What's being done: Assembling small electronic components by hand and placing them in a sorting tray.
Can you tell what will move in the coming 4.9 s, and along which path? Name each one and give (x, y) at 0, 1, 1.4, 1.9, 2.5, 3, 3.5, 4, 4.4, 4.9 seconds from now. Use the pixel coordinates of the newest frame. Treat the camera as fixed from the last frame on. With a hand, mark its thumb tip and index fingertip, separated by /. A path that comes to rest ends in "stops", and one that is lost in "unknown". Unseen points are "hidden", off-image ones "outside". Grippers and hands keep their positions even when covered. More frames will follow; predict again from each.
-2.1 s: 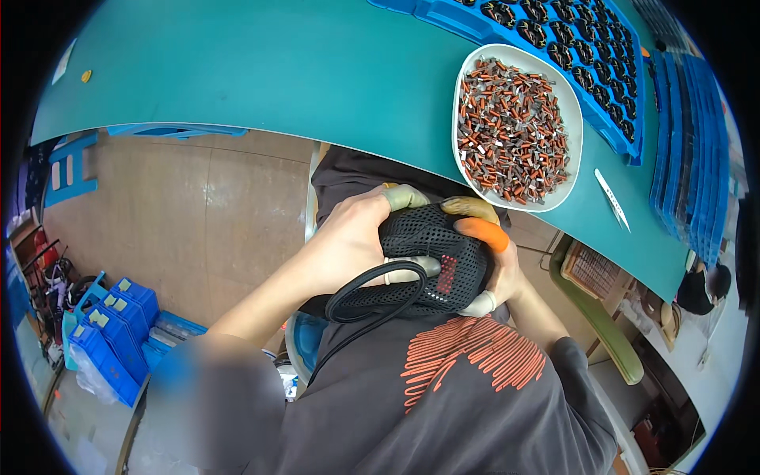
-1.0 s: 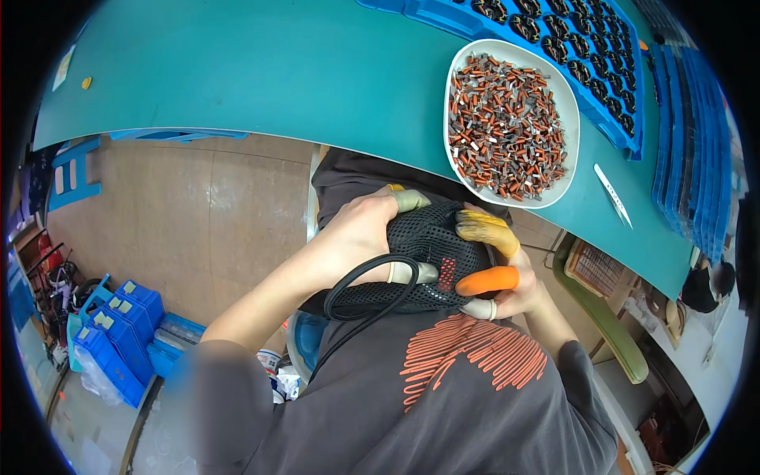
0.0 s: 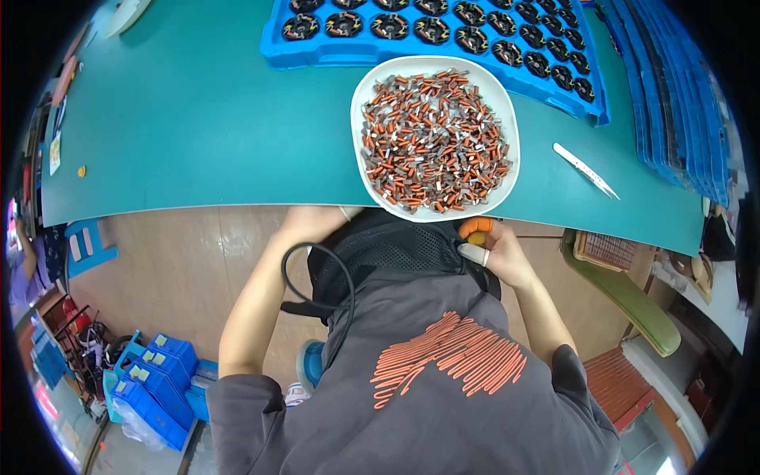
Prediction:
left hand: (372, 199)/(372, 177) (437, 255)/(457, 247) (443, 258)/(454, 248) (447, 256)/(457, 249) (409, 241)/(406, 233) (336, 251)/(340, 221) (365, 306)/(383, 304) (368, 232)/(363, 206) (355, 217)/(361, 217) (410, 269)/(424, 225)
right hand: (464, 252)/(462, 229) (464, 258)/(463, 251) (467, 256)/(467, 249) (474, 242)/(464, 236) (476, 247)/(471, 242) (458, 251)/(454, 245) (432, 241)/(442, 217) (416, 254)/(441, 211) (422, 278)/(425, 230) (449, 308)/(463, 267)

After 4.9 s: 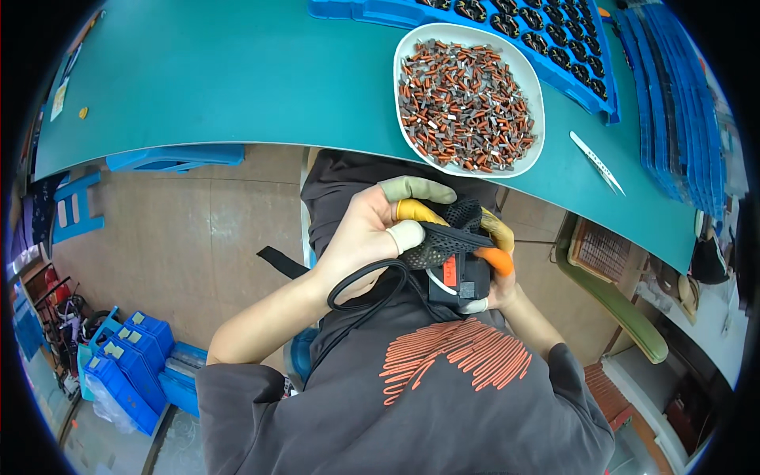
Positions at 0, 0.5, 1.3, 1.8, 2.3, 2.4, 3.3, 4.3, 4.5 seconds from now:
left hand: (431, 232)/(446, 191) (439, 243)/(454, 199) (430, 244)/(449, 201) (379, 191)/(396, 166) (340, 232)/(326, 198) (334, 228)/(320, 197) (336, 218)/(330, 200) (258, 313)/(262, 301) (233, 307)/(239, 296)
right hand: (455, 291)/(475, 246) (458, 307)/(476, 256) (461, 307)/(476, 251) (417, 233)/(436, 182) (375, 225)/(358, 204) (346, 220)/(339, 194) (350, 208)/(344, 196) (324, 227)/(325, 215) (379, 238)/(379, 224)

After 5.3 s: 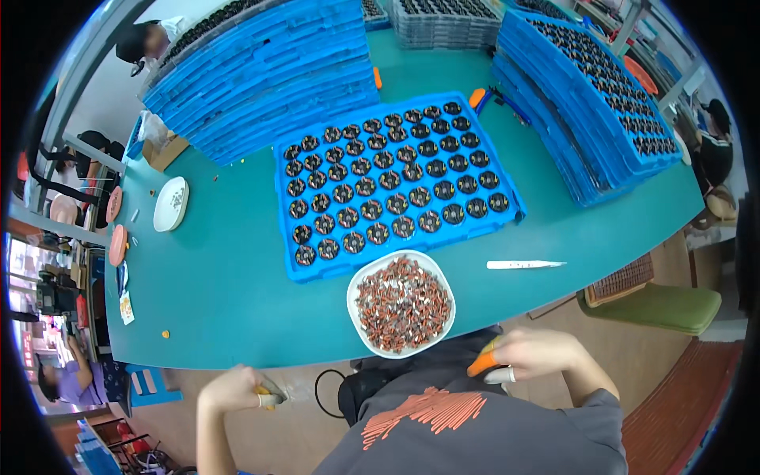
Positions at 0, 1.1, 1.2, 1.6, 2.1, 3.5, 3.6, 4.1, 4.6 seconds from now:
round black motor end cap: hidden hidden hidden hidden (422, 103) (373, 213) (381, 222) (405, 242) (399, 237)
small copper coil component: hidden hidden hidden hidden hidden (414, 269) (424, 256) (415, 252) (405, 250)
left hand: (279, 404)/(285, 398) (400, 145)/(408, 131) (401, 144)/(408, 127) (394, 135)/(400, 126) (427, 106)/(428, 101) (367, 230)/(368, 190) (377, 241)/(374, 199) (395, 252)/(409, 218) (393, 250)/(403, 213)
right hand: (487, 377)/(470, 368) (410, 320)/(399, 315) (409, 319)/(396, 313) (406, 322)/(392, 309) (401, 324)/(388, 312) (426, 273)/(422, 253) (432, 255)/(434, 236) (426, 259)/(420, 241) (427, 258)/(414, 240)

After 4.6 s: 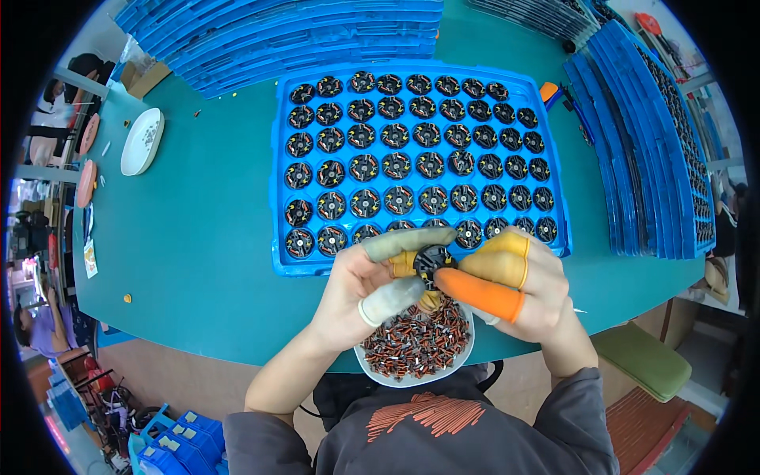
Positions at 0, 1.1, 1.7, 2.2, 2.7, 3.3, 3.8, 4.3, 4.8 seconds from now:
round black motor end cap: (433, 266) (427, 277) (439, 267) (437, 266) (421, 265) (407, 254) (416, 248) stops
small copper coil component: (436, 284) hidden hidden hidden (436, 284) (423, 274) (434, 268) stops
left hand: (426, 290)/(444, 232) (427, 298)/(415, 247) (431, 296)/(436, 248) (432, 296)/(432, 236) (417, 295)/(421, 241) (411, 278)/(402, 227) (417, 275)/(405, 221) (422, 280)/(407, 224) (425, 281)/(407, 225)
right hand: (460, 298)/(454, 279) (441, 309)/(456, 275) (448, 292)/(459, 254) (448, 300)/(465, 263) (430, 297)/(446, 277) (430, 287)/(441, 269) (439, 280)/(456, 259) (441, 284)/(456, 258) (436, 280)/(457, 260)

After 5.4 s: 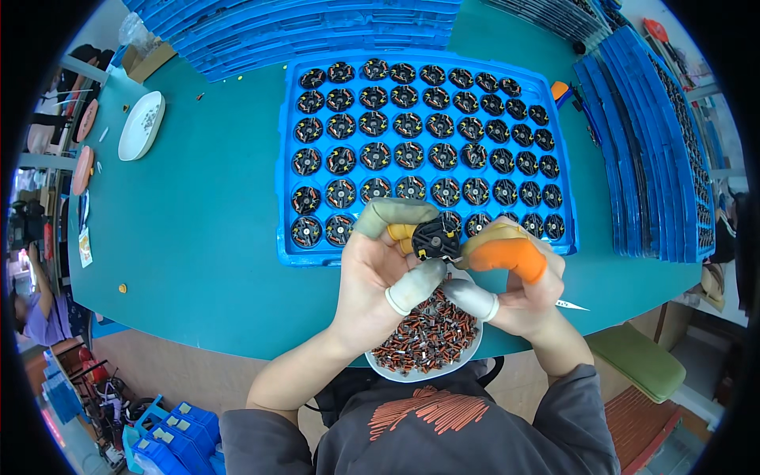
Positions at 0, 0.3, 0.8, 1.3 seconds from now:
right hand: (450, 285)/(475, 257) (451, 280)/(476, 254) (459, 267)/(475, 248) (463, 270)/(477, 247)

